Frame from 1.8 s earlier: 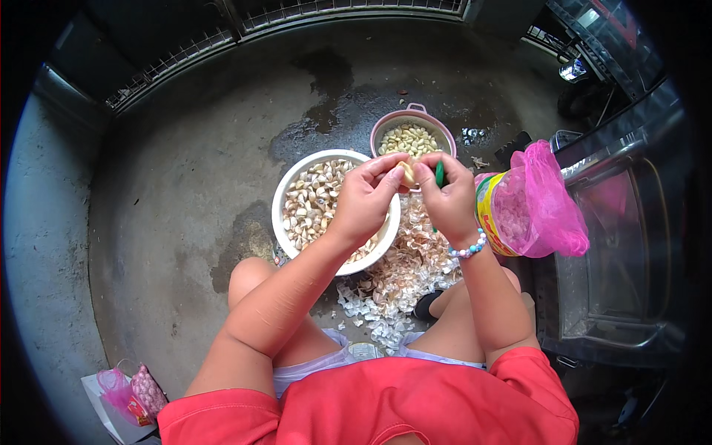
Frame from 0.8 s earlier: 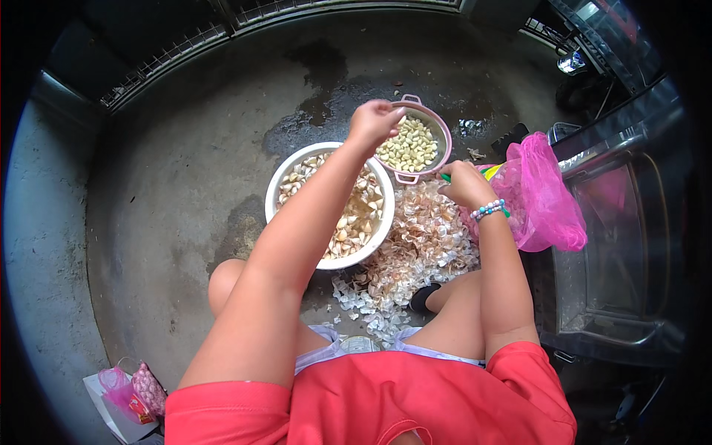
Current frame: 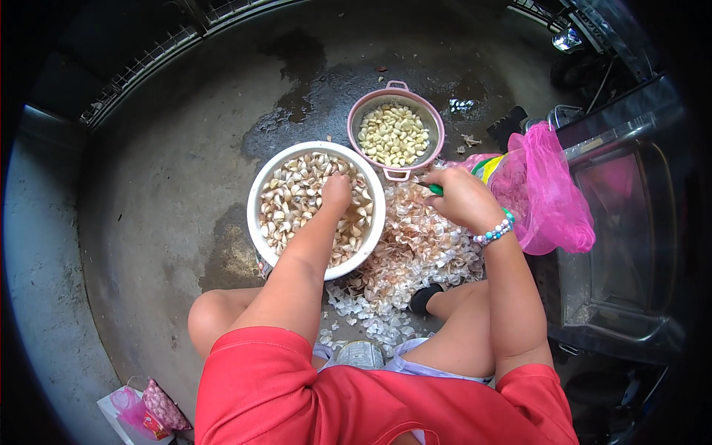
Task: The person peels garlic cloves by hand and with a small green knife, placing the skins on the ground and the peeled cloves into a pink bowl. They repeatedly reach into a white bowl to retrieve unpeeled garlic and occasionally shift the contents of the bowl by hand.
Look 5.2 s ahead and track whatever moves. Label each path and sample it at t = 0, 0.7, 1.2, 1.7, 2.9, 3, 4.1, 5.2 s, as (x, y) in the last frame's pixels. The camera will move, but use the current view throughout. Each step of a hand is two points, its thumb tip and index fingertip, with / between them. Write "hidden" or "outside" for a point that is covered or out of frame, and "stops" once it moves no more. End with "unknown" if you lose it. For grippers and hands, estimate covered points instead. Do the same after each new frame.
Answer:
small green-handled knife: (436, 189) (406, 178) (420, 178) (413, 185) (453, 203) (451, 203) (454, 202) (464, 201)
garlic clove: hidden (363, 166) (378, 185) (385, 192) (384, 178) (382, 176) (403, 207) (399, 192)
left hand: (355, 190)/(351, 183) (355, 170)/(363, 163) (365, 182)/(380, 166) (375, 191)/(393, 173) (369, 182)/(383, 161) (368, 180)/(380, 160) (393, 203)/(408, 184) (389, 196)/(398, 173)
right hand: (439, 201)/(434, 188) (410, 185)/(398, 162) (404, 189)/(407, 167) (385, 213)/(405, 165) (389, 225)/(410, 190) (392, 231)/(412, 196) (420, 200)/(420, 186) (404, 215)/(426, 197)

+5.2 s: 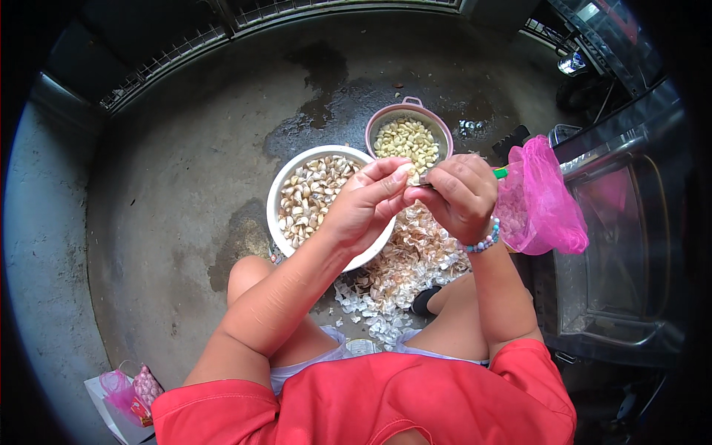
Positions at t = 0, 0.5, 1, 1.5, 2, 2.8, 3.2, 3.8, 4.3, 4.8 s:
small green-handled knife: (462, 179) (471, 195) (458, 184) (445, 196) (440, 198) (445, 183) (450, 202) (443, 201) (448, 184) (448, 181)
garlic clove: (409, 175) (394, 162) (415, 180) (415, 174) (416, 165) (405, 159) (410, 164) (404, 174) (399, 178) (393, 176)
left hand: (402, 176)/(409, 161) (387, 168)/(400, 149) (418, 190)/(423, 172) (410, 179)/(413, 165) (398, 169)/(397, 155) (406, 169)/(410, 149) (404, 174)/(410, 153) (393, 173)/(404, 161) (391, 182)/(400, 165) (391, 175)/(396, 163)
right hand: (414, 190)/(432, 176) (430, 224)/(445, 196) (429, 190)/(431, 181) (421, 180)/(418, 169) (429, 153)/(415, 153) (418, 164)/(417, 158) (422, 173)/(422, 165) (411, 188)/(414, 168) (411, 196)/(409, 175) (412, 193)/(401, 177)

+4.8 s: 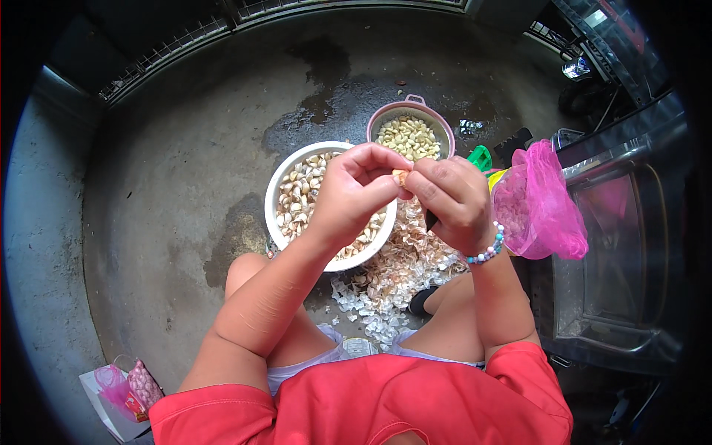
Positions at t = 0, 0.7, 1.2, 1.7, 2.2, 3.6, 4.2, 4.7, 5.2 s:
small green-handled knife: (457, 185) (445, 183) (435, 205) (436, 202) (454, 182) (466, 199) (504, 212) (371, 243) (385, 192)
garlic clove: (400, 178) (406, 170) (414, 175) (412, 165) (396, 153) (428, 215) hidden hidden hidden
left hand: (399, 176)/(404, 164) (404, 169)/(406, 159) (402, 172)/(407, 164) (413, 175)/(409, 156) (389, 160)/(397, 138) (421, 217)/(445, 179) (409, 130)/(409, 116) (349, 204)/(352, 200) (356, 174)/(357, 171)
right hand: (419, 196)/(410, 179) (411, 175)/(418, 163) (423, 164)/(418, 165) (422, 165)/(417, 173) (433, 177)/(435, 176) (438, 191)/(433, 180) (469, 198)/(462, 194) (366, 218)/(363, 211) (375, 193)/(381, 187)

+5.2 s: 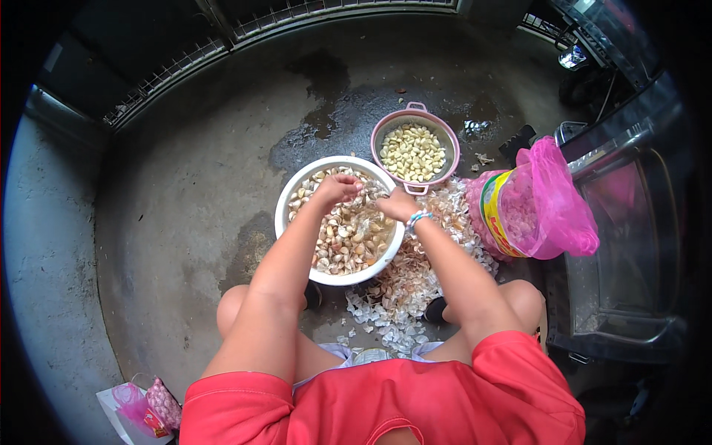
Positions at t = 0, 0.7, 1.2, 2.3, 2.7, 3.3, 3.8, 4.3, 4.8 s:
small green-handled knife: (389, 204) (431, 206) (428, 203) (474, 206) (455, 209) (458, 198) (495, 223) (501, 220) (433, 186)
garlic clove: hidden (400, 204) (406, 200) (430, 205) (424, 204) (398, 203) hidden hidden hidden
left hand: (359, 188)/(359, 186) (395, 205)/(404, 194) (404, 202)/(412, 193) (420, 200)/(427, 195) (418, 209)/(430, 203) (391, 189)/(402, 203) (406, 160)/(403, 167) (356, 192)/(358, 190) (367, 196)/(367, 192)
right hand: (379, 206)/(385, 199) (410, 212)/(424, 200) (417, 208)/(425, 203) (430, 225)/(443, 215) (431, 215)/(444, 210) (412, 234)/(431, 227) (466, 233)/(469, 216) (476, 231)/(479, 219) (434, 195)/(430, 182)

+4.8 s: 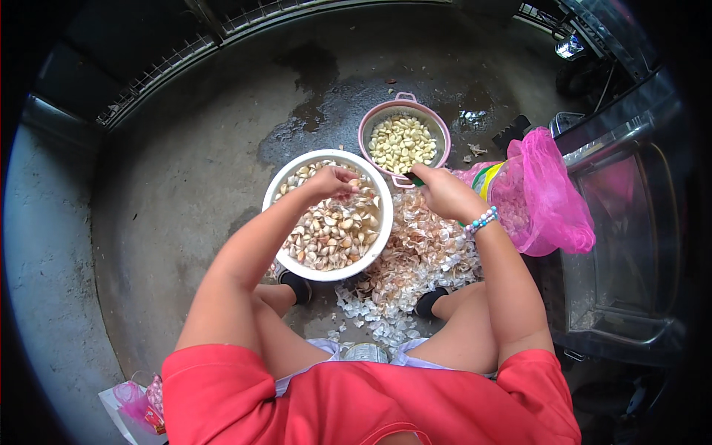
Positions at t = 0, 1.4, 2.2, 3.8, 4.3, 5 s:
small green-handled knife: (418, 180) (440, 195) (476, 220) (405, 202) (405, 206) (413, 202)
garlic clove: (355, 185) (378, 195) (389, 166) (380, 203) (377, 215) (376, 201)
left hand: (353, 190)/(353, 185) (375, 190)/(383, 179) (391, 168)/(393, 162) (371, 205)/(381, 203) (376, 218)/(382, 211) (368, 200)/(371, 188)
right hand: (420, 190)/(415, 176) (389, 221)/(404, 200) (438, 233)/(444, 222) (385, 217)/(402, 202) (386, 223)/(400, 213) (389, 233)/(414, 209)

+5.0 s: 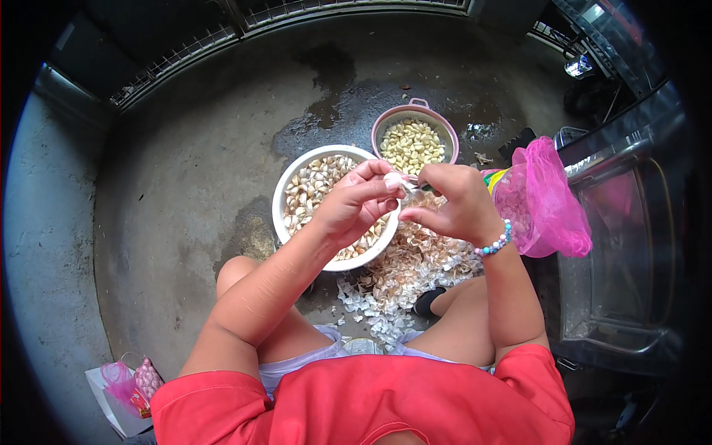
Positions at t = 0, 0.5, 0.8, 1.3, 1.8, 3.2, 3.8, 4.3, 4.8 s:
small green-handled knife: (429, 186) (441, 199) (449, 194) (476, 173) (483, 184) (428, 185) (404, 185) (406, 180) (420, 186)
garlic clove: (396, 182) (409, 203) (410, 195) (452, 201) (411, 188) hidden hidden hidden hidden
left hand: (390, 181)/(393, 172) (400, 194)/(408, 188) (407, 195)/(417, 189) (441, 211)/(446, 211) (413, 186)/(413, 178) (353, 179)/(354, 172) (373, 185)/(375, 181) (380, 182)/(391, 173) (378, 183)/(391, 171)
right hand: (406, 212)/(430, 193) (416, 213)/(422, 202) (425, 203)/(427, 197) (415, 201)/(422, 190) (451, 179)/(455, 177) (437, 193)/(427, 184) (386, 192)/(400, 183) (388, 188)/(396, 185) (396, 214)/(415, 188)

